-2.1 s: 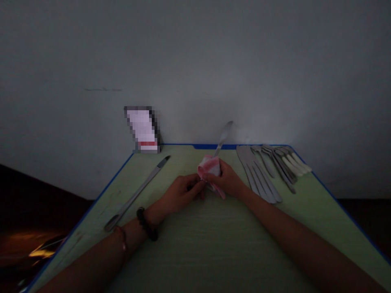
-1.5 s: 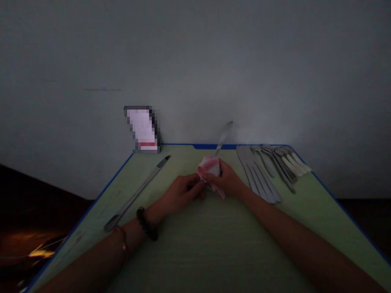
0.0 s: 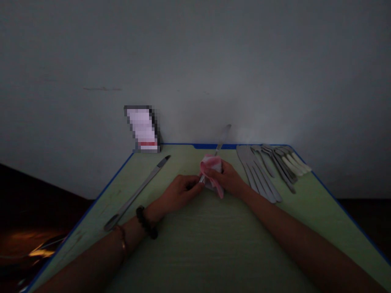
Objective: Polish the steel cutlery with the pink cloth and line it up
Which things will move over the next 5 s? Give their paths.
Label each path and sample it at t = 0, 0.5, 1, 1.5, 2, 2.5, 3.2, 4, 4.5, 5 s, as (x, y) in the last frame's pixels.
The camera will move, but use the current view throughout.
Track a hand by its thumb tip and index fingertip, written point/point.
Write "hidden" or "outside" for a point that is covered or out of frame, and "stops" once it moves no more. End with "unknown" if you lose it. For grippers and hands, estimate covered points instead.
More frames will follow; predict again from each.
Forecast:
steel table knife: (215, 156) (215, 156) (214, 160) (207, 169) (207, 171) (208, 176) (204, 171) (199, 177) stops
left hand: (205, 184)/(200, 195) (206, 181)/(200, 195) (207, 189)/(200, 200) (206, 184)/(201, 195) (205, 186)/(201, 197) (205, 195)/(198, 202) (203, 177)/(199, 193) (200, 178)/(193, 198) (196, 179)/(191, 198) (196, 179)/(190, 199)
right hand: (205, 171)/(205, 166) (206, 170)/(205, 167) (212, 162)/(209, 164) stops

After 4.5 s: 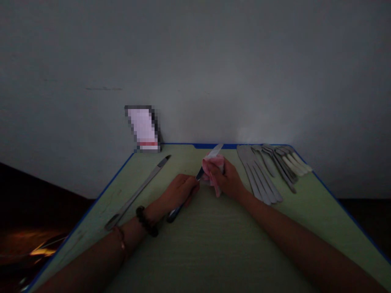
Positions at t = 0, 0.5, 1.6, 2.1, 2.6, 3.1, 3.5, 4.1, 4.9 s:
pink cloth: (214, 169) (214, 169) (216, 167) (221, 163) (217, 166) (213, 168) (213, 168) (213, 169) (216, 169)
left hand: (196, 179)/(191, 198) (196, 179)/(191, 199) (200, 179)/(202, 197) (202, 177)/(204, 198) (201, 175)/(197, 196) (203, 174)/(198, 190) (203, 174)/(199, 191) (207, 182)/(210, 189) (204, 188)/(196, 198)
right hand: (211, 165)/(208, 163) (210, 166)/(208, 163) (214, 159)/(212, 159) (223, 154)/(218, 157) unknown

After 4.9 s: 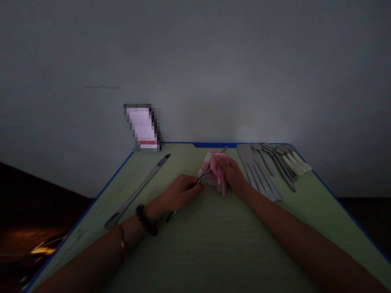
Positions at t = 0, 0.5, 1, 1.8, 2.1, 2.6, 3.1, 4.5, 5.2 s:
steel table knife: (199, 181) (199, 182) (200, 182) (200, 183) (199, 182) (199, 182) (198, 182) (200, 184) (209, 174)
left hand: (204, 187)/(195, 197) (203, 188)/(193, 197) (203, 190)/(192, 197) (206, 189)/(194, 199) (206, 185)/(198, 198) (206, 185)/(198, 198) (206, 184)/(197, 199) (207, 184)/(197, 201) (204, 196)/(198, 200)
right hand: (216, 158)/(215, 169) (223, 153)/(216, 162) (226, 151)/(221, 163) (225, 152)/(215, 161) unknown

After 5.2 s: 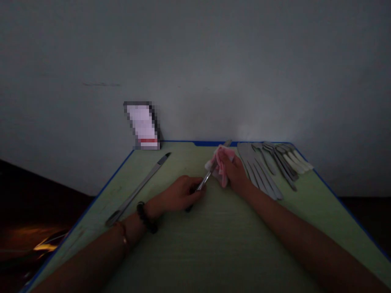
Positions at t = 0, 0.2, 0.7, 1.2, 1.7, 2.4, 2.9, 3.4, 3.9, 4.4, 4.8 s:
steel table knife: (210, 173) (215, 168) (214, 165) (218, 161) (222, 155) (219, 147) (219, 146) (219, 146) (218, 147) (218, 147) (217, 154)
pink cloth: (221, 163) (225, 160) (224, 160) (221, 161) (221, 162) (213, 165) (213, 165) (212, 165) (212, 166) (212, 166) (215, 168)
left hand: (205, 194)/(199, 198) (200, 200)/(202, 199) (205, 187)/(204, 192) (208, 195)/(207, 194) (206, 184)/(202, 196) (204, 178)/(203, 191) (204, 180)/(202, 191) (204, 178)/(201, 191) (204, 179)/(202, 191) (205, 179)/(200, 193) (204, 186)/(197, 197)
right hand: (221, 151)/(216, 157) (229, 147)/(222, 155) (228, 147)/(219, 157) (224, 149)/(217, 159) (218, 154)/(215, 158) (205, 169)/(207, 158) (204, 169)/(206, 160) (203, 173)/(207, 160) (204, 172)/(207, 162) (203, 171)/(206, 162) (211, 160)/(209, 165)

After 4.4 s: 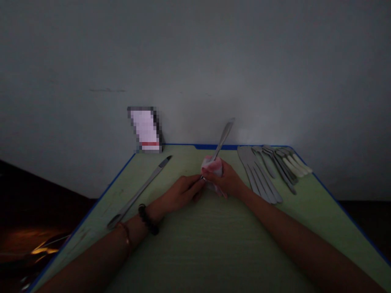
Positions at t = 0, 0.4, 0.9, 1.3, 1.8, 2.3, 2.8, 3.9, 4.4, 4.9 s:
steel table knife: (218, 151) (218, 157) (216, 162) (212, 166) (209, 173) (206, 179) (203, 182) (199, 191) stops
left hand: (205, 183)/(201, 196) (205, 189)/(198, 200) (207, 190)/(200, 199) (208, 190)/(200, 202) (206, 197)/(202, 201) (206, 195)/(195, 204) (207, 191)/(197, 202) (207, 187)/(203, 198) (206, 193)/(193, 202) (206, 189)/(195, 200)
right hand: (204, 175)/(206, 165) (212, 163)/(210, 168) (211, 164)/(209, 169) (207, 168)/(206, 175) (209, 165)/(208, 173) (210, 164)/(208, 168) (209, 165)/(208, 172) (206, 168)/(208, 172) (219, 156)/(214, 163) (206, 170)/(206, 173)

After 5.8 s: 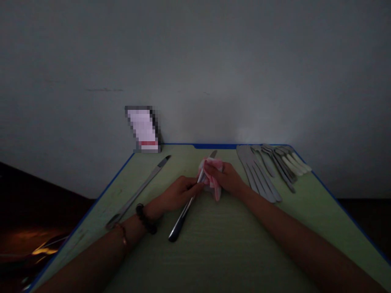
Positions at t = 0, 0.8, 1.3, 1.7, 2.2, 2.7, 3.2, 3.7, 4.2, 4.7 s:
steel table knife: (196, 188) (199, 191) (198, 190) (201, 190) (202, 188) (199, 192) (200, 193) (199, 193) (198, 194) (206, 187)
pink cloth: (212, 174) (218, 166) (218, 166) (221, 164) (222, 164) (217, 168) (216, 168) (215, 169) (219, 167) (225, 164)
left hand: (204, 186)/(198, 198) (207, 193)/(194, 202) (207, 193)/(195, 202) (207, 192)/(196, 201) (208, 192)/(198, 203) (206, 193)/(196, 201) (207, 193)/(196, 201) (207, 193)/(197, 201) (207, 192)/(198, 200) (206, 200)/(198, 204)
right hand: (206, 167)/(207, 174) (219, 155)/(213, 161) (219, 155)/(214, 161) (224, 151)/(219, 157) (227, 150)/(224, 154) (218, 156)/(214, 163) (221, 153)/(214, 165) (218, 156)/(212, 169) unknown

